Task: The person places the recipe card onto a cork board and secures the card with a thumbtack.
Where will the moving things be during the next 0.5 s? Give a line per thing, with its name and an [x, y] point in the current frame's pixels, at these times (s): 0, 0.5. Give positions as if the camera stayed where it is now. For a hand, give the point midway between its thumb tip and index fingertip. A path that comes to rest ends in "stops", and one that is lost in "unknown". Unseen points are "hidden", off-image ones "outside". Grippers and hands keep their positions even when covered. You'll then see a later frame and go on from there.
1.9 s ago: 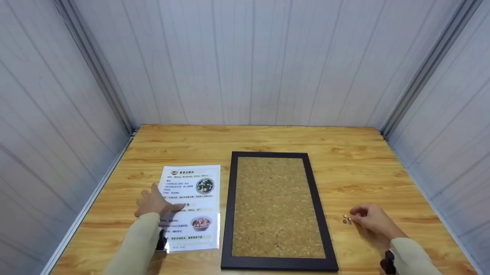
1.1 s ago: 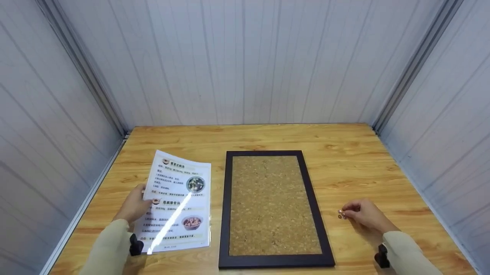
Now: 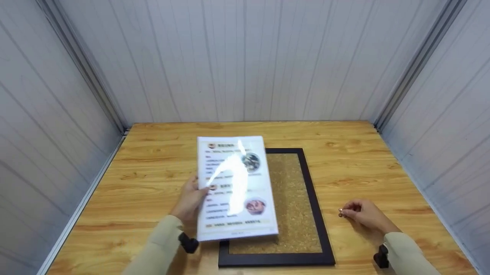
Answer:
laminated recipe card: [234, 187] [268, 198]
left hand: [205, 179] [240, 187]

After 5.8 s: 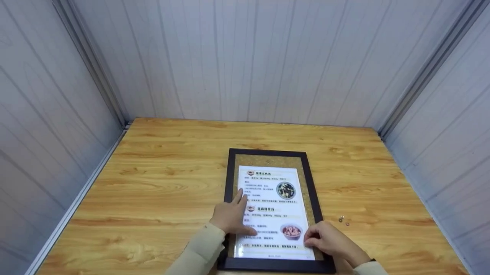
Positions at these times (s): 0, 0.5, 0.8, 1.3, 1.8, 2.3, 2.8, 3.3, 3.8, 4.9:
right hand: [301, 242] [301, 243] [301, 243] [302, 244] [302, 245] [302, 244] [302, 242] [302, 242] [315, 233] [341, 203]

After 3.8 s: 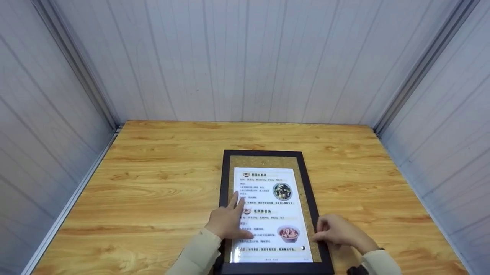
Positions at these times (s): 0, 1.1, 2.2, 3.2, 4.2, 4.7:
metal thumbtack: hidden [338, 208] [299, 181] [294, 173] [290, 174] [289, 174]
right hand: [313, 235] [338, 203] [296, 179] [291, 173] [287, 173] [287, 173]

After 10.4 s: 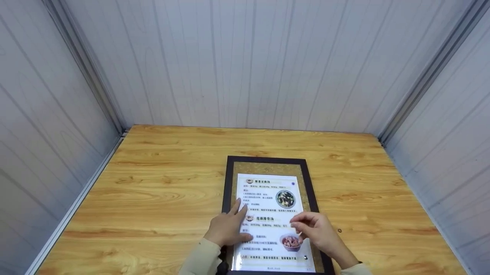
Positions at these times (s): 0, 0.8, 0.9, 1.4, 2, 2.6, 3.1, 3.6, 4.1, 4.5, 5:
metal thumbtack: [292, 224] [242, 257] [242, 258] stops
metal thumbtack: [339, 230] [339, 230] [339, 230] [339, 230] [339, 230] [339, 230] [339, 230] [339, 230] [339, 230] [340, 228] [328, 210]
right hand: [288, 223] [239, 257] [239, 259] [238, 260] [237, 261] [245, 256] [279, 226] [322, 213] [338, 229] [339, 226] [327, 206]

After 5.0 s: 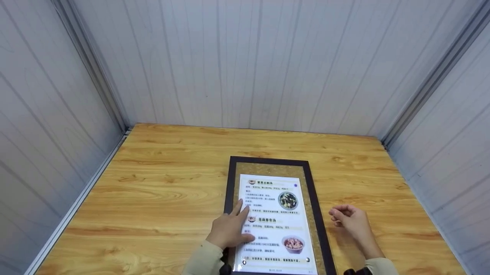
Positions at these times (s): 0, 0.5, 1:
metal thumbtack: [331, 212] [311, 202] [289, 194]
right hand: [330, 209] [309, 202] [286, 195]

